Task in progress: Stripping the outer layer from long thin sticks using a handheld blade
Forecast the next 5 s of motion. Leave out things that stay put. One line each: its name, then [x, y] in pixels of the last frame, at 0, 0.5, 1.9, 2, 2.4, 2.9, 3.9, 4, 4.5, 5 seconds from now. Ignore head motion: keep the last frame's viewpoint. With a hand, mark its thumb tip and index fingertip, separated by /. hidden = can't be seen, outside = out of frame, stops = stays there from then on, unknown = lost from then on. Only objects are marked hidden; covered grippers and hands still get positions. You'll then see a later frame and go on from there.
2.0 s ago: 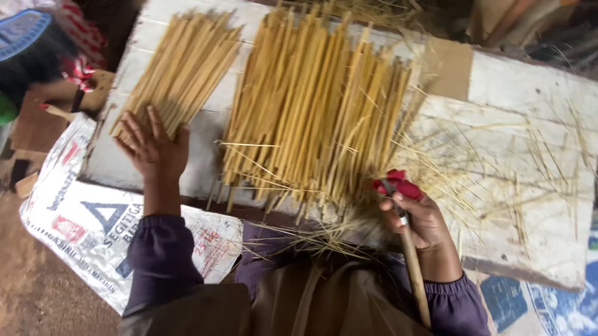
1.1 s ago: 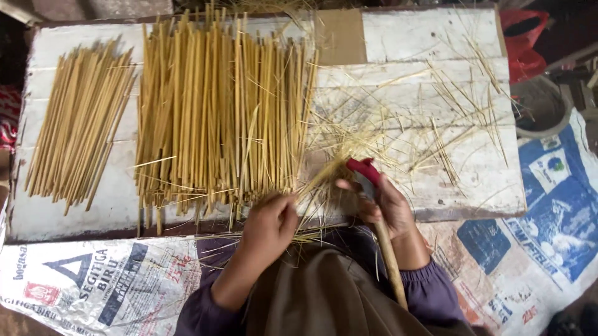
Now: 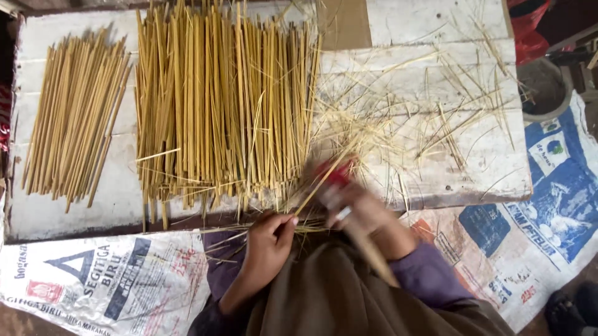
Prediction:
wooden-handled knife: [357, 233] [331, 250] [355, 232] [398, 205] [377, 219] [382, 210] [381, 209] [394, 204] [382, 202] [350, 230]
thin bamboo stick: [324, 179] [322, 184] [317, 196] [321, 201] [322, 197] [322, 196] [321, 197] [325, 196] [316, 195] [313, 193]
left hand: [295, 222]/[296, 218] [290, 229]/[294, 225] [285, 238]/[288, 234] [284, 243]/[285, 239] [287, 242]/[290, 237] [288, 240]/[289, 235] [286, 236]/[285, 236] [286, 236]/[284, 237] [278, 234]/[278, 232] [278, 231]/[279, 229]
right hand: [332, 198]/[324, 200] [301, 224]/[291, 216] [337, 190]/[315, 175] [377, 150]/[367, 135] [347, 172]/[336, 160] [356, 167]/[343, 157] [361, 166]/[350, 161] [373, 156]/[366, 141] [362, 156]/[355, 153] [323, 190]/[311, 176]

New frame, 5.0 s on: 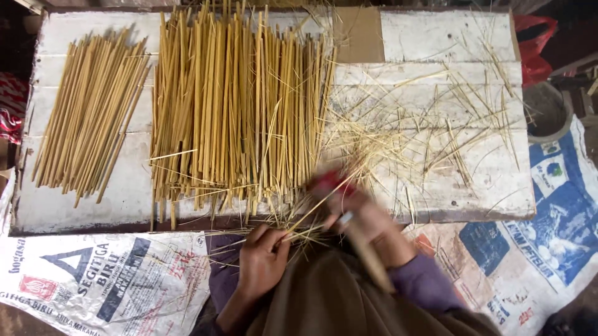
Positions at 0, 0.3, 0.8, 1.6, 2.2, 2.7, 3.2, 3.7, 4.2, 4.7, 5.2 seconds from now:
wooden-handled knife: [359, 239] [383, 222] [382, 226] [361, 241] [393, 236] [374, 233] [352, 247] [378, 223] [383, 215] [339, 256] [357, 243]
thin bamboo stick: [323, 200] [322, 204] [322, 206] [317, 210] [275, 180] [301, 207] [325, 199] [325, 203] [323, 207] [324, 200] [315, 216]
left hand: [287, 236]/[288, 234] [281, 241]/[280, 238] [275, 242]/[276, 237] [296, 238]/[298, 235] [277, 187]/[286, 179] [265, 232]/[286, 216] [297, 235]/[298, 226] [293, 242]/[296, 239] [291, 248]/[294, 244] [291, 247]/[298, 236] [286, 255]/[293, 249]
right hand: [334, 197]/[321, 183] [362, 181]/[349, 171] [360, 185]/[346, 175] [336, 209]/[324, 187] [381, 195]/[372, 175] [354, 193]/[350, 181] [324, 212]/[309, 191] [355, 179]/[341, 164] [366, 170]/[351, 159] [312, 229]/[297, 211] [329, 206]/[314, 186]

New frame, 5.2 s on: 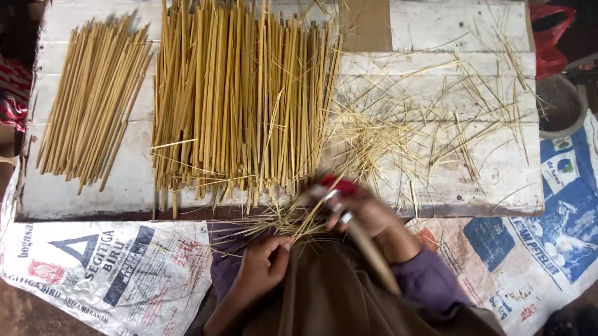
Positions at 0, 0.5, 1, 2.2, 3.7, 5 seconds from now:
wooden-handled knife: [359, 235] [383, 213] [354, 240] [398, 201] [353, 218] [359, 206]
thin bamboo stick: [317, 207] [312, 213] [325, 192] [329, 182] [290, 198] hidden
left hand: [288, 246]/[294, 240] [279, 255]/[288, 251] [289, 235]/[292, 228] [289, 217]/[287, 218] [254, 231]/[256, 228] [110, 176]/[87, 170]
right hand: [332, 197]/[317, 178] [363, 173]/[346, 155] [327, 207]/[315, 190] [377, 154]/[365, 136] [326, 182]/[313, 165] [342, 167]/[329, 154]

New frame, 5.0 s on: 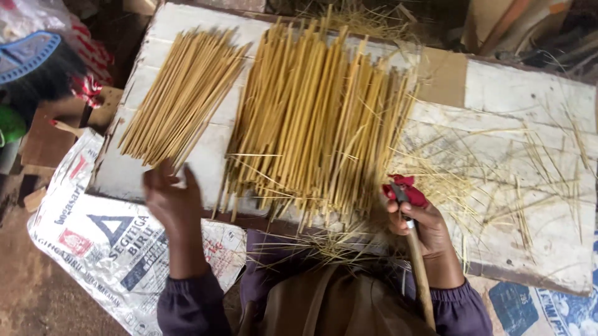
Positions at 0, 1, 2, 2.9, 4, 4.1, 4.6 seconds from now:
wooden-handled knife: [415, 250] [454, 282] [420, 283] [394, 291] [459, 273] [493, 256] [489, 263]
thin bamboo stick: hidden [392, 165] [399, 226] [390, 233] [400, 242] [386, 242] [395, 228]
left hand: [185, 171]/[170, 161] [371, 199]/[375, 193] [366, 251]/[367, 246] [362, 260]/[365, 259] [349, 272]/[355, 278] [342, 275]/[349, 275] [347, 265]/[348, 259]
right hand: [402, 208]/[391, 192] [450, 236]/[440, 214] [401, 240]/[383, 222] [381, 252]/[370, 236] [447, 222]/[433, 204] [471, 209]/[467, 200] [467, 209]/[454, 202]

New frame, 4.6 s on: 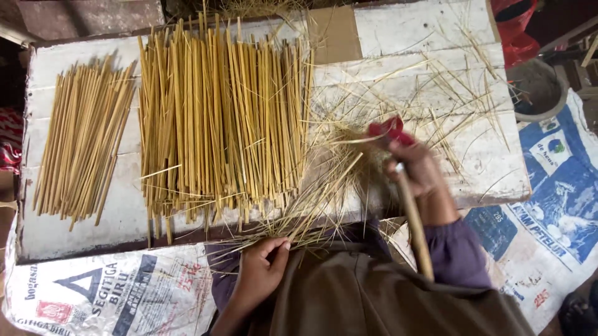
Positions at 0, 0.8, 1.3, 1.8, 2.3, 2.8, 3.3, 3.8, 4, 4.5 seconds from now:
wooden-handled knife: [409, 201] [388, 213] [393, 210] [351, 238] [334, 248] [371, 218] [358, 226] [346, 242] [387, 219] [384, 230]
thin bamboo stick: [326, 196] [326, 201] [326, 200] [311, 206] [307, 198] [323, 190] [318, 199] [313, 207] [313, 205] [269, 216]
left hand: [288, 247]/[291, 240] [285, 246]/[289, 237] [283, 243]/[287, 238] [281, 242]/[282, 236] [283, 232]/[285, 225] [284, 238]/[284, 230] [287, 237]/[283, 220] [294, 234]/[296, 230] [296, 227]/[302, 223] [274, 198]/[278, 186]
right hand: [377, 157]/[366, 154] [365, 174]/[348, 155] [362, 169]/[349, 157] [319, 207]/[307, 197] [303, 226]/[294, 205] [344, 186]/[333, 175] [334, 196]/[323, 184] [320, 217]/[308, 206] [367, 179]/[355, 161] [378, 171]/[352, 173]

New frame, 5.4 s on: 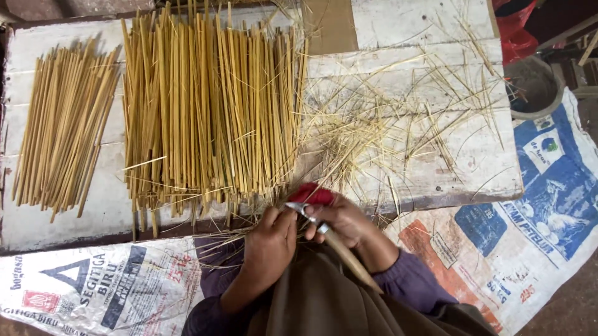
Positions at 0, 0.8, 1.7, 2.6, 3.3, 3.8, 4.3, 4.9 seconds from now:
wooden-handled knife: [335, 243] [361, 224] [327, 251] [345, 236] [331, 246] [331, 249] [335, 239] [360, 224]
thin bamboo stick: [317, 189] [316, 193] [314, 194] [304, 202] [308, 196] [308, 201] [301, 199] [306, 200]
left hand: [294, 220]/[292, 216] [284, 233]/[286, 223] [282, 240]/[288, 226] [279, 243]/[288, 236] [279, 238]/[280, 234] [282, 239]/[286, 241] [274, 237]/[274, 236] [271, 236]/[269, 226]
right hand: [309, 206]/[299, 199] [341, 183]/[332, 158] [308, 208]/[293, 202] [315, 201]/[302, 188] [317, 207]/[310, 203] [307, 218]/[295, 206] [306, 206]/[293, 197] [332, 186]/[322, 179]

